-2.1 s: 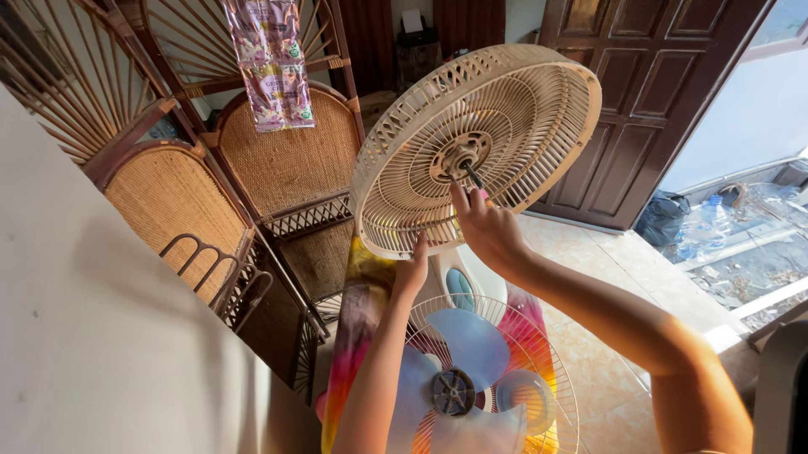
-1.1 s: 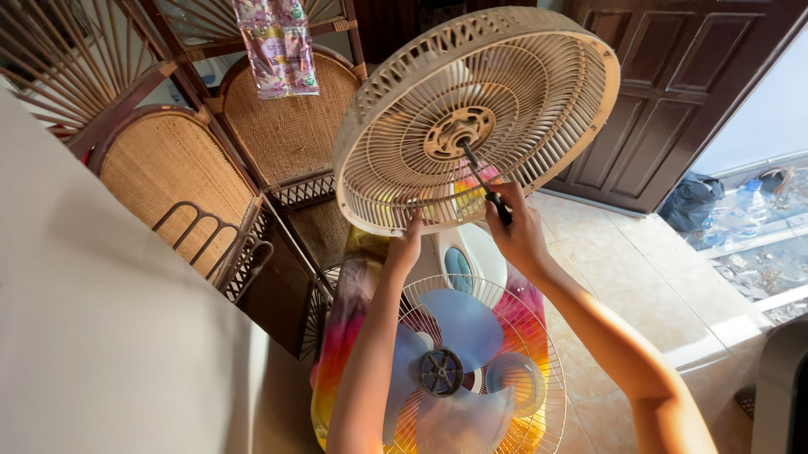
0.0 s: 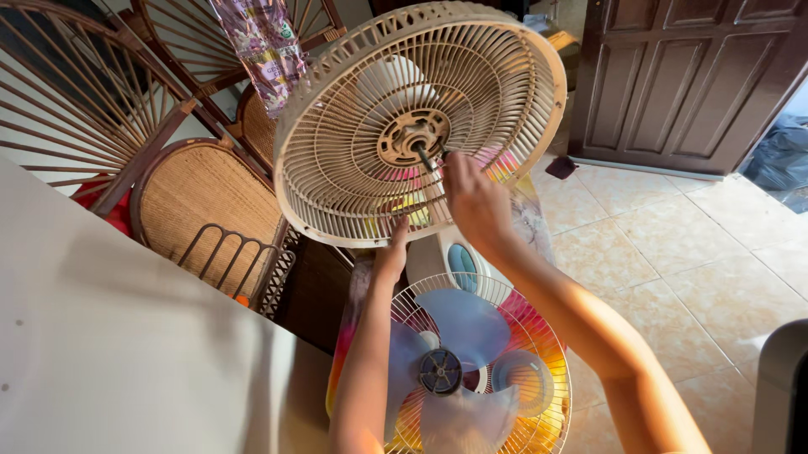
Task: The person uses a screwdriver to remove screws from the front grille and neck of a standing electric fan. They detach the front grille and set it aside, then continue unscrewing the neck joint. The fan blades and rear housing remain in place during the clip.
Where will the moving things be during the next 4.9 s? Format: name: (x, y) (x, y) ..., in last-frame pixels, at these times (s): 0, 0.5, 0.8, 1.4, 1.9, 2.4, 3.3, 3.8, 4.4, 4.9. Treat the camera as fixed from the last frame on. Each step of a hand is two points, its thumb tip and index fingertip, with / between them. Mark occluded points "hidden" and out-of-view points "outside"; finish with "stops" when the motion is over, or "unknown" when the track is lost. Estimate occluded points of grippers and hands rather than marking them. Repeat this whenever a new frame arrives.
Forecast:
black screwdriver handle: (452, 164) (449, 176) (454, 171) (455, 167) (449, 171) (443, 173) (459, 187) (458, 170) (471, 146) (472, 146)
right hand: (445, 172)/(453, 165) (444, 183)/(452, 174) (450, 169)/(457, 167) (450, 171)/(459, 160) (439, 173)/(455, 167) (437, 179)/(451, 169) (453, 184)/(456, 171) (459, 163)/(459, 169) (450, 146)/(456, 141) (448, 148)/(456, 139)

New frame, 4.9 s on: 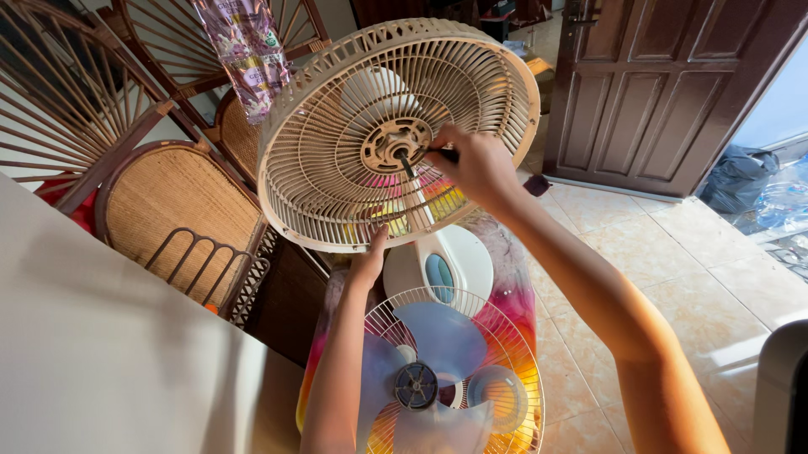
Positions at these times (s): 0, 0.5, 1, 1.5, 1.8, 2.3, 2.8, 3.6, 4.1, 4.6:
white electric fan with beige rear grille: (396, 150) (405, 148) (396, 155) (396, 155) (396, 155) (420, 148) (419, 148) (414, 148) (388, 155) (388, 155)
black screwdriver handle: (449, 156) (502, 229) (469, 333) (460, 259) (432, 209) (412, 179) (399, 170) (461, 225) (464, 311) (464, 319)
metal screwdriver shaft: (431, 149) (470, 210) (439, 305) (427, 228) (405, 181) (401, 166) (391, 158) (425, 198) (438, 274) (434, 290)
left hand: (383, 231)/(380, 228) (381, 227)/(397, 239) (435, 304)/(448, 297) (326, 270)/(321, 262) (346, 257)/(313, 241) (367, 227)/(366, 232) (366, 228)/(369, 239) (365, 229)/(354, 228) (390, 280)/(374, 262) (412, 276)/(426, 287)
right hand: (427, 158)/(434, 149) (497, 227)/(498, 226) (471, 315)/(452, 330) (447, 262)/(453, 258) (427, 213)/(436, 208) (411, 190)/(427, 186) (402, 185)/(408, 164) (464, 228)/(457, 230) (475, 303)/(453, 314) (477, 314)/(460, 331)

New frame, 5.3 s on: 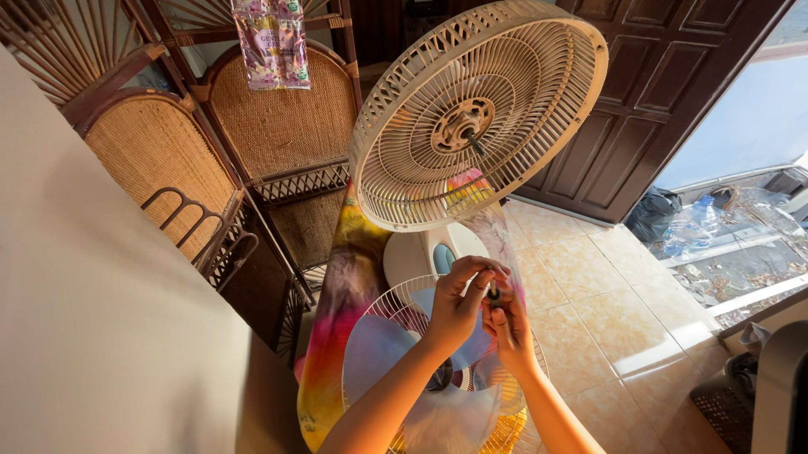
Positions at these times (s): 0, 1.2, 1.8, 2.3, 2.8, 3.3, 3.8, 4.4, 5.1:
white electric fan with beige rear grille: (461, 132) (461, 136) (462, 135) (453, 123) (494, 125) (477, 130) (452, 124) (468, 123) (472, 131)
black screwdriver handle: (495, 300) (542, 188) (513, 130) (519, 144) hidden hidden hidden (614, 154) (630, 143)
metal screwdriver shaft: (491, 284) hidden hidden (531, 119) hidden hidden hidden (647, 117) hidden
left hand: (488, 273)/(499, 276) (421, 197)/(407, 188) (434, 192)/(402, 174) (429, 189)/(401, 167) (453, 190)/(416, 171) (444, 190)/(404, 176) (429, 192)/(393, 180) (443, 183)/(420, 173) (440, 194)/(414, 185)
right hand: (496, 312)/(488, 300) (518, 178)/(530, 183) (499, 134)/(502, 139) (496, 140)/(502, 142) (516, 137)/(511, 136) (514, 140)/(507, 137) (559, 142)/(547, 127) (575, 155)/(597, 155) (604, 140)/(626, 136)

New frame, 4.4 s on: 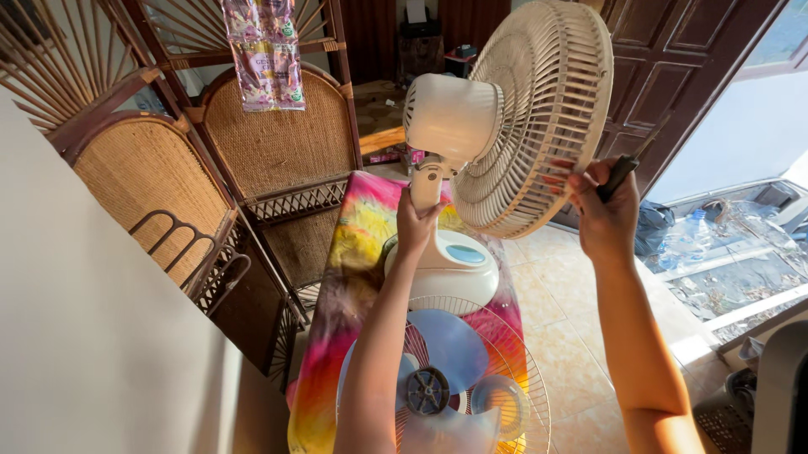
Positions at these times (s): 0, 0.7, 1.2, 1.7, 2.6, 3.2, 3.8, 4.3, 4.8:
black screwdriver handle: (615, 178) (631, 166) (638, 189) (645, 190) (484, 229) (481, 292) (519, 301) (526, 309) (510, 331)
metal screwdriver shaft: (648, 143) hidden hidden hidden (471, 199) (464, 260) (494, 297) (500, 302) (497, 317)
left hand: (445, 202)/(423, 193) (442, 213)/(417, 205) (441, 213)/(418, 206) (445, 221)/(423, 211) (447, 214)/(426, 207) (462, 258)/(469, 265) (467, 261)/(469, 259) (488, 307)/(492, 298) (505, 307)/(505, 282)
right hand: (576, 179)/(599, 179) (605, 162)/(627, 159) (595, 182)/(623, 184) (609, 186)/(628, 185) (478, 224)/(482, 204) (485, 279)/(473, 289) (522, 308)/(506, 304) (521, 315)/(517, 303) (501, 334)/(496, 323)

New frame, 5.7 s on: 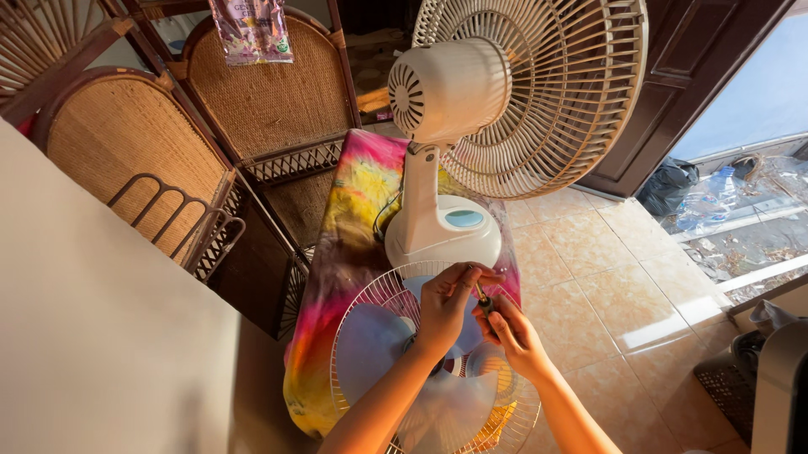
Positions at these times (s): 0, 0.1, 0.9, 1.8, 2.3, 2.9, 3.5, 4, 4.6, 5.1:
black screwdriver handle: (489, 309) (488, 310) (484, 310) (467, 309) (474, 307) (424, 291) (442, 306) (432, 301) (440, 302) (442, 295)
metal screwdriver shaft: (480, 290) (480, 292) (482, 302) (495, 298) (509, 292) (490, 310) (490, 303) (499, 285) (505, 274) (506, 274)
left hand: (475, 271)/(491, 274) (476, 273)/(492, 276) (478, 286)/(494, 294) (477, 316)/(471, 298) (477, 318)/(471, 303) (445, 296)/(437, 298) (470, 322)/(450, 317) (458, 308)/(440, 313) (452, 305)/(435, 309) (456, 302)/(437, 290)
right hand: (494, 314)/(479, 314) (492, 315)/(478, 313) (492, 323)/(480, 311) (508, 290)/(498, 288) (525, 282)/(519, 282) (531, 279)/(521, 278) (525, 275)/(514, 276) (485, 300)/(479, 294) (489, 283)/(488, 277) (486, 283)/(488, 277)

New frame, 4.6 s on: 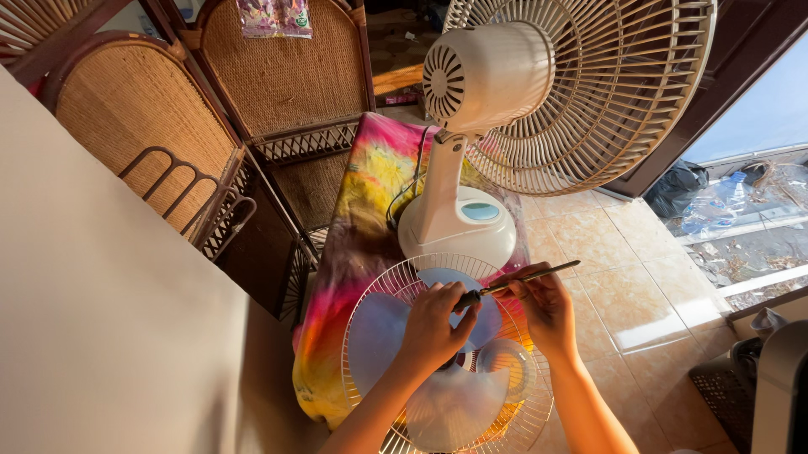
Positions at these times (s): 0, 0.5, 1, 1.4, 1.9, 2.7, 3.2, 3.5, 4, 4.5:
black screwdriver handle: (466, 301) (469, 295) (470, 296) (465, 298) (472, 301) (459, 306) (447, 310) (453, 308) (457, 309) (461, 307)
metal screwdriver shaft: (533, 276) (534, 276) (536, 282) (529, 285) (519, 290) (520, 279) (530, 260) (492, 292) (496, 306) (487, 303)
left hand: (478, 306)/(461, 309) (484, 303)/(464, 290) (487, 305)/(464, 290) (483, 300)/(469, 308) (471, 301)/(468, 300) (476, 298)/(468, 305) (475, 307)/(468, 306) (481, 317)/(468, 301) stops
right hand: (515, 284)/(514, 278) (513, 284)/(515, 278) (511, 288)/(513, 281) (507, 292)/(507, 285) (520, 291)/(513, 289) (568, 267)/(555, 267) (538, 256)/(525, 254) (491, 296)/(485, 290) (491, 308)/(483, 301) (489, 303)/(485, 296)

